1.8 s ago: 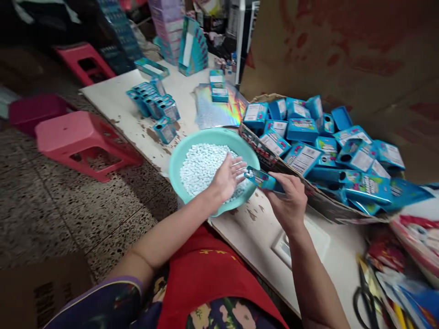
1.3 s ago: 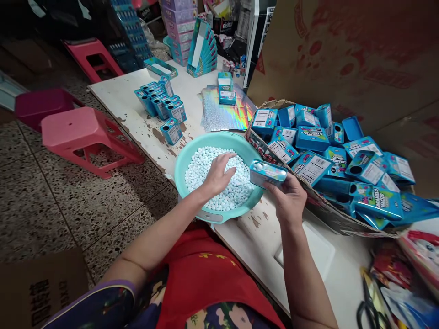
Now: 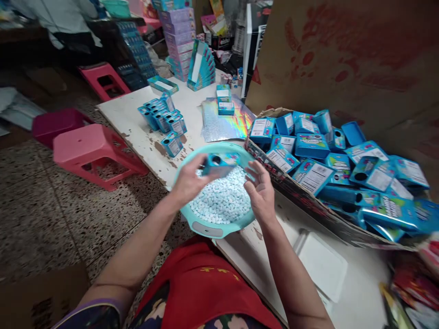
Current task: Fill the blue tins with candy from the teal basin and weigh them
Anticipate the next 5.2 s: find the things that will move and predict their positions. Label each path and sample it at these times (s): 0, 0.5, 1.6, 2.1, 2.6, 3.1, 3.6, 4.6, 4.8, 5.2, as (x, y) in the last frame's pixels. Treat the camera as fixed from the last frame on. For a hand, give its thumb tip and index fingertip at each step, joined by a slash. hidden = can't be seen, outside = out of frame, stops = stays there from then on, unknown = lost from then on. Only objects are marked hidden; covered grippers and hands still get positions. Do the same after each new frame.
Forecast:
blue candy tin: (221, 164) (171, 154) (177, 153) stops
blue candy tin: (312, 146) (312, 146) (266, 188) (237, 188) (236, 187) (236, 188) (239, 187) (248, 183) (239, 186) (235, 188)
left hand: (221, 172)/(214, 163) (181, 159)/(168, 162) (224, 202)/(223, 197) (224, 156)/(223, 159) (233, 158)/(224, 158) (236, 156)/(229, 164) (239, 155)/(233, 172) (235, 185)/(231, 186) (233, 161)/(227, 163) (233, 154)/(226, 160)
right hand: (245, 181)/(253, 163) (311, 144)/(334, 134) (261, 198)/(266, 186) (230, 193)/(236, 183) (227, 192)/(233, 182) (229, 190)/(234, 181) (231, 190)/(236, 180) (244, 185)/(250, 174) (232, 190)/(237, 179) (228, 191)/(234, 179)

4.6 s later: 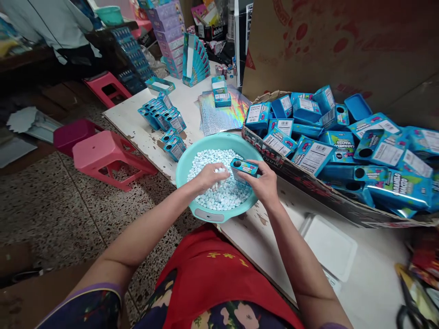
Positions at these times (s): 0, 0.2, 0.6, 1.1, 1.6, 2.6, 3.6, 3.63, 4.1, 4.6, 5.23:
blue candy tin: (244, 170) (236, 173) (231, 175) (233, 173) (233, 172) (238, 174) (349, 243) stops
blue candy tin: (344, 173) (344, 173) (344, 173) (344, 173) (344, 173) (344, 173) (344, 173) (344, 173) (365, 163) (283, 182) (228, 171)
left hand: (231, 173)/(228, 174) (225, 148)/(220, 151) (225, 141)/(219, 149) (229, 138)/(222, 149) (230, 137)/(224, 149) (222, 138)/(214, 153) (233, 200)/(231, 189) (233, 200)/(231, 188) (229, 186)/(225, 181) (224, 157)/(220, 161) (219, 137)/(211, 144)
right hand: (239, 171)/(245, 161) (228, 177)/(233, 167) (224, 178)/(230, 167) (225, 176)/(230, 166) (226, 175)/(232, 164) (232, 179)/(239, 166) (384, 242)/(431, 239) (389, 234)/(431, 227) (369, 172)/(380, 154) (291, 185)/(298, 171) (222, 176)/(225, 166)

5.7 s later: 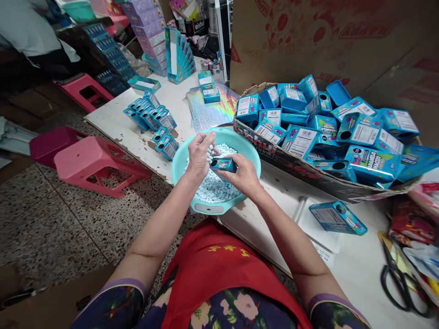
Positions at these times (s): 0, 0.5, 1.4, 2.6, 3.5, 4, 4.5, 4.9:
blue candy tin: (223, 164) (226, 166) (250, 157) (224, 168) (226, 169) (232, 165) (240, 166) (225, 170)
right hand: (218, 171)/(221, 160) (221, 171)/(223, 159) (246, 161)/(252, 148) (219, 175)/(222, 163) (223, 173)/(225, 162) (229, 171)/(234, 158) (237, 172)/(242, 159) (220, 175)/(223, 164)

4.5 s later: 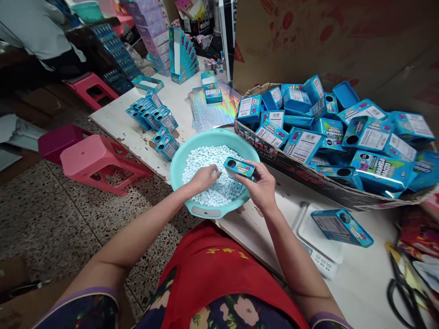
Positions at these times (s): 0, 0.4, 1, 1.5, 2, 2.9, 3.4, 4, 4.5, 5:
blue candy tin: (342, 228) (342, 228) (342, 228) (342, 228) (342, 228) (343, 226) (290, 180) (229, 163) (270, 173) (345, 234)
blue candy tin: (239, 169) (223, 173) (225, 168) (248, 189) (265, 220) stops
left hand: (221, 174)/(217, 177) (205, 134)/(205, 147) (208, 130)/(209, 151) (201, 150)/(202, 156) (213, 160)/(215, 162) (210, 157)/(211, 165) (228, 167)/(226, 172) (213, 154)/(220, 155) (218, 163)/(222, 162) (216, 179)/(215, 175)
right hand: (236, 175)/(242, 162) (218, 178)/(222, 166) (220, 175)/(220, 163) (250, 197)/(257, 179) (261, 228)/(272, 216) (341, 225)/(356, 224) (286, 187)/(294, 174) (235, 163)/(231, 154) (267, 179)/(278, 165) (345, 238)/(363, 235)

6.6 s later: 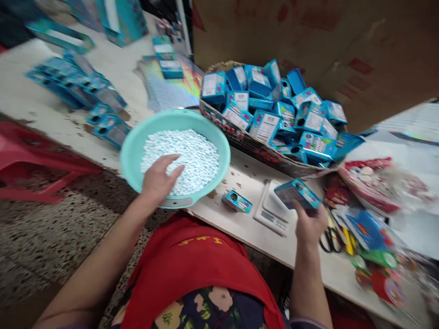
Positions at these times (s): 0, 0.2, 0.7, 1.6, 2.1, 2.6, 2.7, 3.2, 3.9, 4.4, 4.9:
blue candy tin: (297, 196) (272, 180) (45, 134) (81, 122) stops
blue candy tin: (237, 202) (237, 202) (237, 202) (297, 203) (294, 202) (295, 202) (293, 196) (211, 152) (217, 151) (284, 193) (293, 202)
left hand: (184, 167)/(183, 157) (211, 185)/(212, 155) (59, 141)/(21, 131) (181, 173)/(178, 159) (181, 173)/(176, 162) (181, 174)/(177, 163) (184, 168)/(181, 159) (183, 138)/(192, 139) (186, 144)/(188, 141) (183, 168)/(186, 164) (193, 170)/(190, 162)
right hand: (294, 199)/(303, 197) (263, 190)/(274, 180) (268, 199)/(278, 185) (295, 209)/(305, 205) (340, 228)/(331, 214) (297, 208)/(308, 204) (290, 200)/(300, 197) (212, 155)/(207, 145) (216, 158)/(222, 144) (285, 200)/(292, 195) (293, 210)/(303, 204)

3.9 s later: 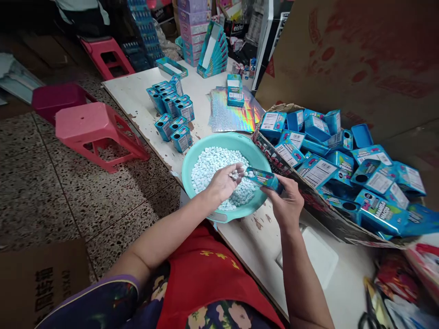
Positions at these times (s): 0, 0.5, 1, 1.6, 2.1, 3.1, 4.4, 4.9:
blue candy tin: (182, 139) (182, 139) (182, 139) (182, 139) (182, 139) (182, 139) (178, 119) hidden
blue candy tin: (165, 127) (165, 127) (165, 127) (165, 127) (165, 127) (165, 127) (162, 107) hidden
blue candy tin: (262, 179) (322, 247) (329, 263) (330, 262) (329, 262) (154, 136) (166, 116) hidden
blue candy tin: (178, 126) (178, 126) (178, 126) (178, 126) (178, 126) (178, 126) (173, 109) hidden
left hand: (239, 165)/(241, 163) (226, 183)/(227, 180) (233, 188)/(230, 179) (232, 189)/(230, 180) (233, 190)/(232, 180) (159, 138)/(145, 125) (188, 126)/(158, 109) unknown
right hand: (263, 186)/(272, 176) (324, 257)/(333, 254) (330, 273)/(344, 271) (380, 323)/(365, 300) (326, 265)/(339, 264) (266, 194)/(279, 183) unknown

